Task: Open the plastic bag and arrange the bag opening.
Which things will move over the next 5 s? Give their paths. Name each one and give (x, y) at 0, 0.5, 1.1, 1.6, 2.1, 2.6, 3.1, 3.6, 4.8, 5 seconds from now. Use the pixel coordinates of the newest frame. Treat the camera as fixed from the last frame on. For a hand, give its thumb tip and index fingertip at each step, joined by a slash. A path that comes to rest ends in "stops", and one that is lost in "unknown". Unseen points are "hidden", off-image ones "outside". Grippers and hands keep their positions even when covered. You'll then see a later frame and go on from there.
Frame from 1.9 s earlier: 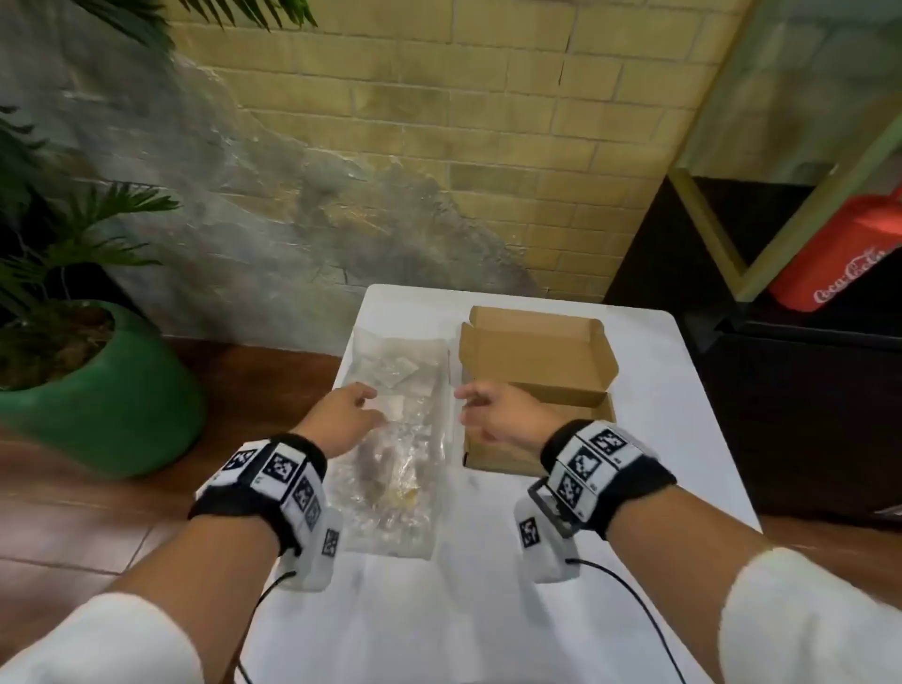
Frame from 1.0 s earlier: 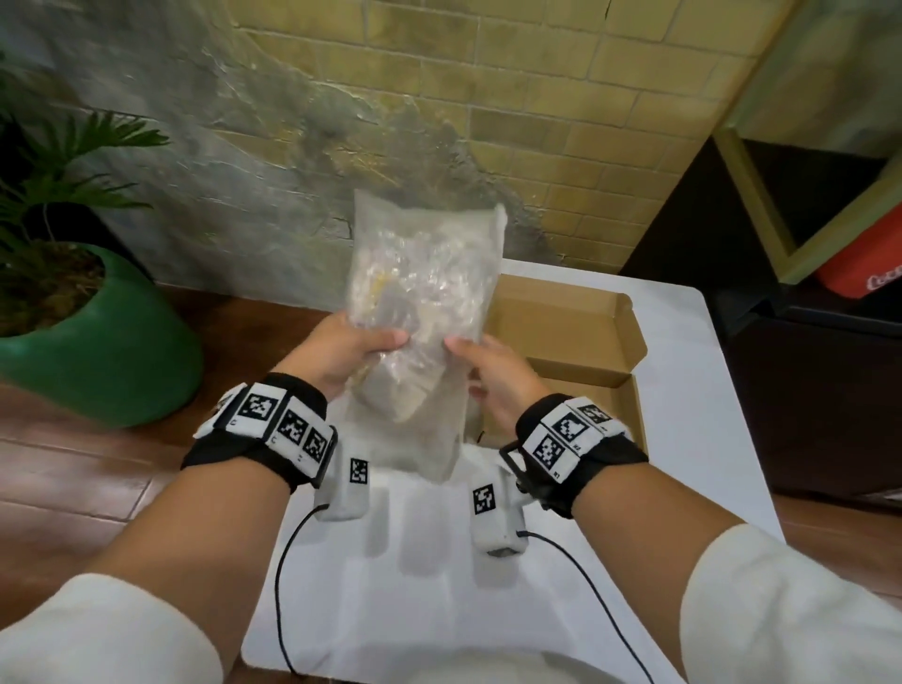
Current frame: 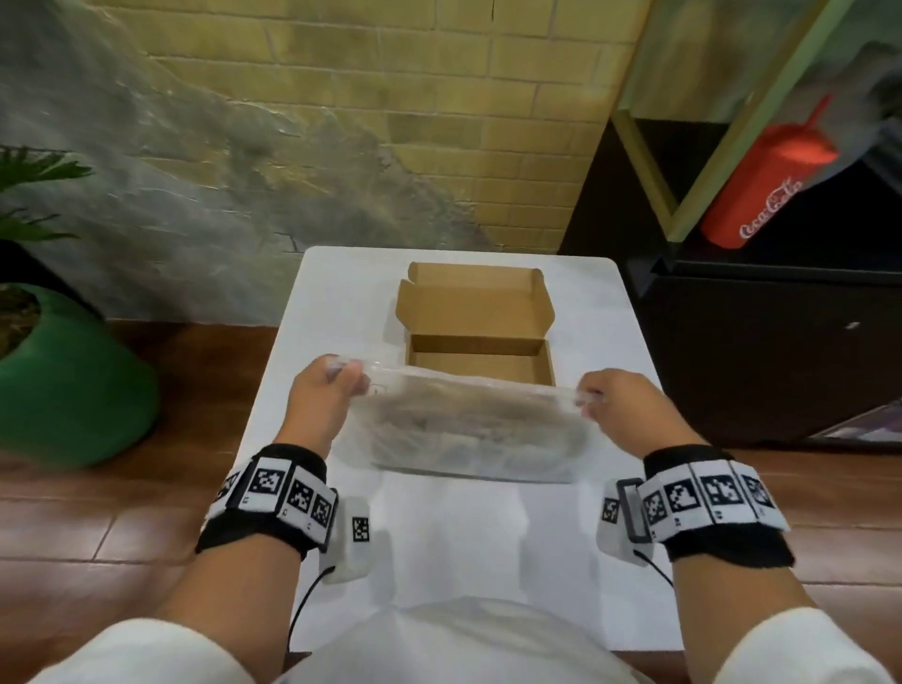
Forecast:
translucent plastic bag of packets: (468, 423) (454, 419) (518, 405) (475, 420) (485, 424) (486, 424) (491, 438) stops
left hand: (366, 365)/(370, 381) (341, 366)/(359, 359) (350, 362)/(357, 366) (340, 364)/(346, 366) (382, 376)/(378, 374) (391, 382)/(390, 365) (372, 387)/(371, 364) (381, 400)/(379, 389) (389, 388)/(389, 391) (390, 390)/(393, 400)
right hand: (592, 406)/(577, 411) (494, 387)/(473, 369) (368, 354)/(368, 350) (630, 391)/(608, 394) (608, 394)/(618, 410) (601, 412)/(607, 399) (620, 411)/(623, 399) (604, 420)/(609, 418) (611, 418)/(609, 426) (611, 425)/(606, 420)

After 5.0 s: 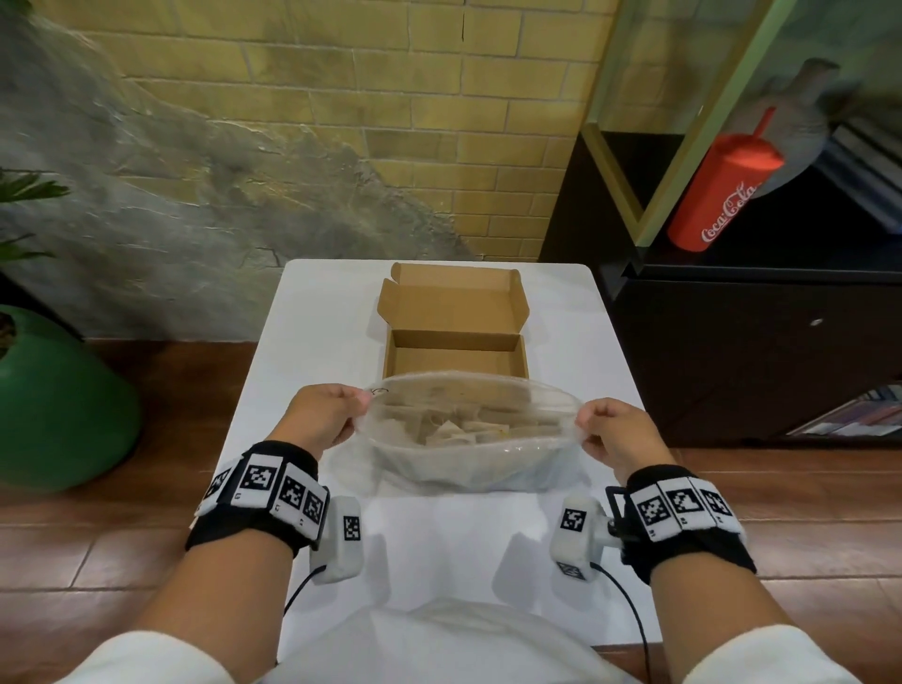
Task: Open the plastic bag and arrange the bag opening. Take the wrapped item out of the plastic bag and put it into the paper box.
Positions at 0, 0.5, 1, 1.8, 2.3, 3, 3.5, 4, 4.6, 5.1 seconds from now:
translucent plastic bag of packets: (471, 434) (475, 433) (469, 437) (455, 423) (413, 439) (341, 364) (331, 372) (324, 360) stops
brown cardboard box: (455, 333) (455, 333) (455, 333) (455, 333) (455, 333) (455, 333) (457, 345) (462, 360) stops
bunch of clear packets with yellow labels: hidden hidden hidden hidden hidden hidden hidden hidden (418, 361) (456, 345)
left hand: (368, 395)/(371, 405) (358, 403)/(360, 391) (366, 406)/(349, 397) (463, 461)/(462, 473) (363, 438)/(354, 450) (353, 402)/(351, 408) (319, 413)/(307, 407) (283, 373)/(300, 354) (412, 343)/(383, 274) (442, 383)/(439, 357)
right hand: (584, 423)/(579, 417) (595, 421)/(588, 391) (564, 430)/(563, 410) (487, 411)/(477, 401) (452, 418)/(418, 402) (454, 416)/(438, 379) (476, 455)/(450, 404) (475, 466)/(453, 421) (414, 385)/(429, 309) (455, 358)/(461, 337)

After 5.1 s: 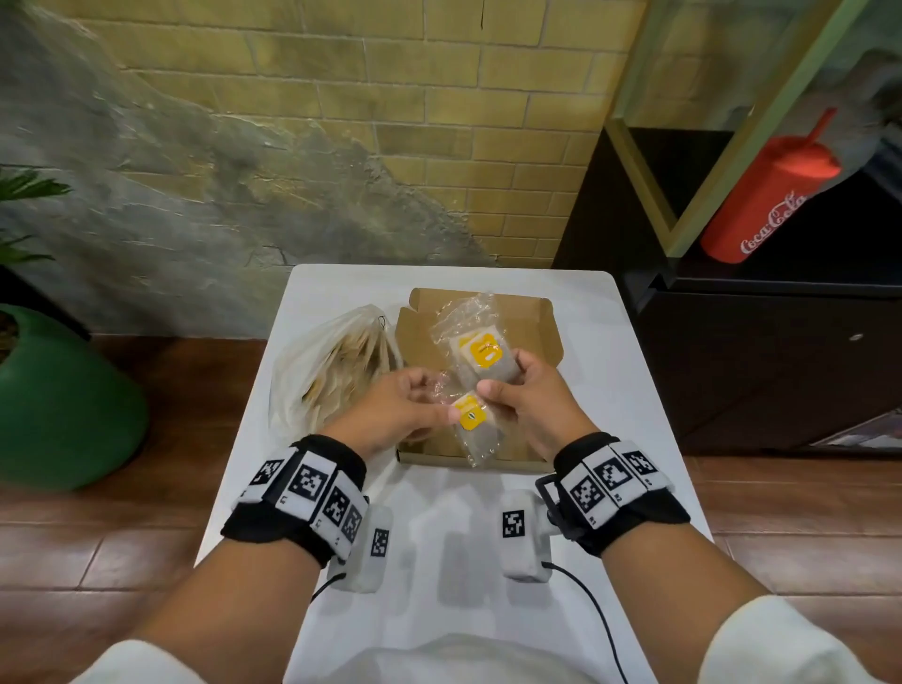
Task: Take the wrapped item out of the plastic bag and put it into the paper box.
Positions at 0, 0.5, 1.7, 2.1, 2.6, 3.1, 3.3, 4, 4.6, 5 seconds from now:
bunch of clear packets with yellow labels: (475, 374) (456, 359) (487, 379) (446, 359) (470, 354) (482, 431) (492, 425) (493, 408) (490, 391) (491, 376)
left hand: (459, 416)/(455, 385) (419, 362)/(420, 370) (301, 355)/(295, 319) (403, 340)/(398, 348) (446, 368)/(454, 353) (464, 429)/(477, 411) (465, 424)/(475, 405) (439, 383)/(448, 387) (430, 368)/(445, 370) (427, 375)/(439, 383)
right hand: (473, 387)/(480, 365) (489, 365)/(485, 363) (499, 387)/(498, 385) (476, 367)/(474, 359) (500, 373)/(497, 360) (499, 436)/(497, 429) (514, 427)/(513, 424) (546, 393)/(526, 396) (547, 378)/(531, 379) (542, 353)/(531, 360)

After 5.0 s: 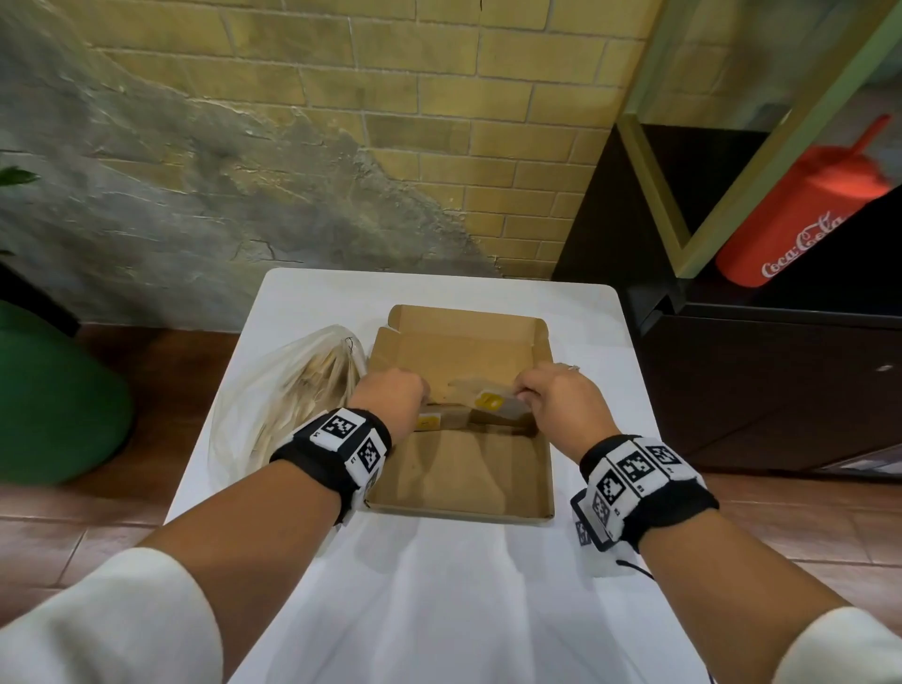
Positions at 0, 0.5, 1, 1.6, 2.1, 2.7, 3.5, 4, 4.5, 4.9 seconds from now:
bunch of clear packets with yellow labels: (469, 410) (469, 421) (475, 419) (474, 420) (472, 425) (468, 422) (465, 422) (445, 431) (413, 462) (413, 462)
bunch of clear packets with yellow labels: hidden hidden hidden hidden hidden hidden hidden hidden (324, 383) (405, 397)
left hand: (398, 405)/(411, 415) (399, 405)/(405, 413) (389, 408)/(406, 417) (386, 411)/(408, 422) (392, 410)/(411, 417) (400, 406)/(418, 389) (398, 399)/(409, 390) (355, 389)/(353, 384) (300, 368)/(316, 360) (389, 379)/(404, 376)
right hand: (527, 388)/(514, 394) (544, 407)/(526, 407) (544, 403)/(529, 401) (544, 397)/(529, 401) (534, 402)/(520, 401) (540, 407)/(522, 400) (535, 410)/(517, 395) (502, 418)/(491, 408) (491, 445)/(480, 432) (422, 408)/(450, 305)

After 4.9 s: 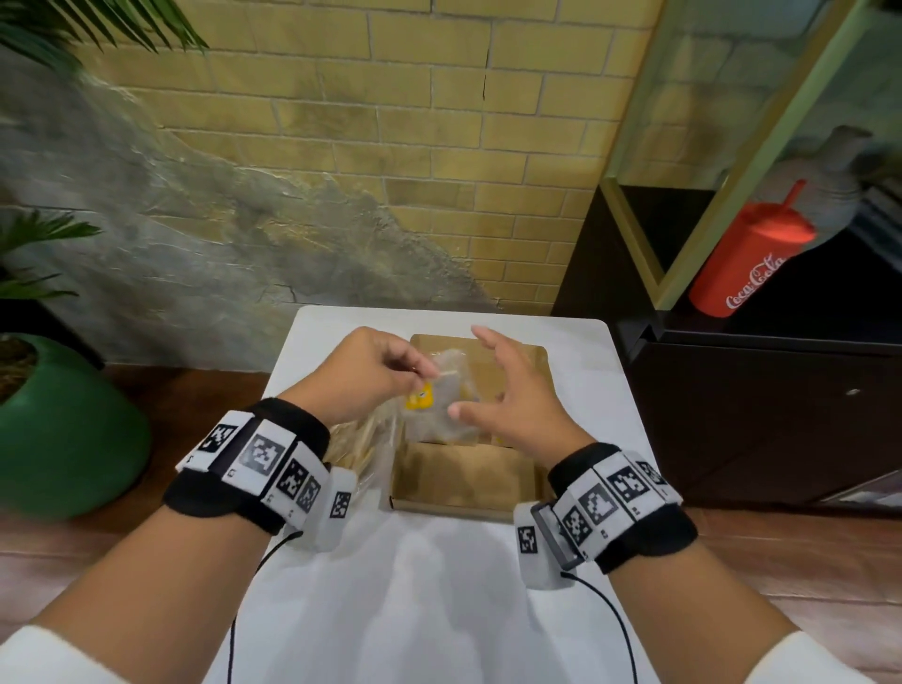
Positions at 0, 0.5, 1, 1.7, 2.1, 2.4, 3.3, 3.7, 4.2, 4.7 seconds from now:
bunch of clear packets with yellow labels: (434, 395) (493, 386) (500, 388) (482, 377) (494, 379) (481, 408) (479, 413) (479, 449) (478, 436) (479, 426)
left hand: (420, 382)/(434, 376) (492, 388)/(472, 329) (482, 417)/(474, 382) (485, 411)/(472, 369) (474, 390)/(482, 385) (460, 433)/(468, 419) (444, 425)/(446, 427) (427, 459)/(444, 458) (417, 436)/(437, 433) (428, 420)/(440, 416)
right hand: (447, 404)/(469, 324) (500, 372)/(483, 380) (533, 379)/(547, 367) (492, 399)/(493, 377) (513, 397)/(507, 386) (509, 437)/(508, 419) (522, 431)/(520, 433) (528, 442)/(509, 436) (537, 437)/(525, 435) (535, 436)/(521, 427)

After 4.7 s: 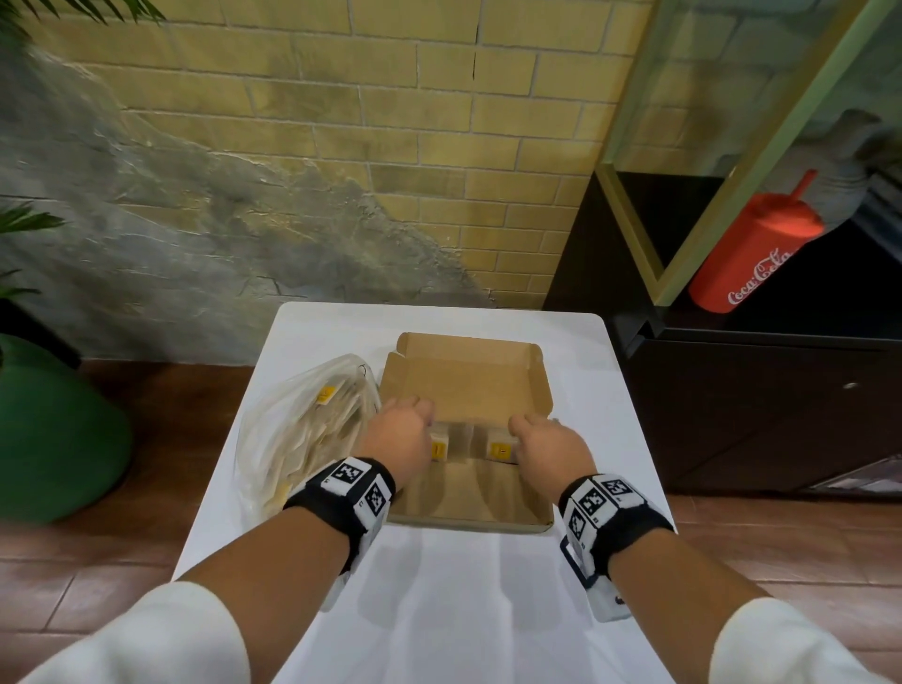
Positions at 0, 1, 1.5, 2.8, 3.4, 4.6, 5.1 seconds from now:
bunch of clear packets with yellow labels: (471, 446) (451, 449) (424, 476) stops
bunch of clear packets with yellow labels: hidden hidden hidden (465, 432) (433, 390) (495, 394) (450, 418)
left hand: (417, 428)/(430, 422) (389, 409)/(388, 419) (338, 423)/(344, 427) (339, 452)/(339, 455) (388, 387)/(386, 379) (415, 366)/(430, 359) (456, 397)/(464, 388)
right hand: (530, 443)/(516, 432) (498, 469)/(485, 457) (488, 465)/(476, 451) (503, 441)/(464, 424) (446, 406)/(449, 388) (517, 400)/(507, 362) (451, 417)/(449, 426)

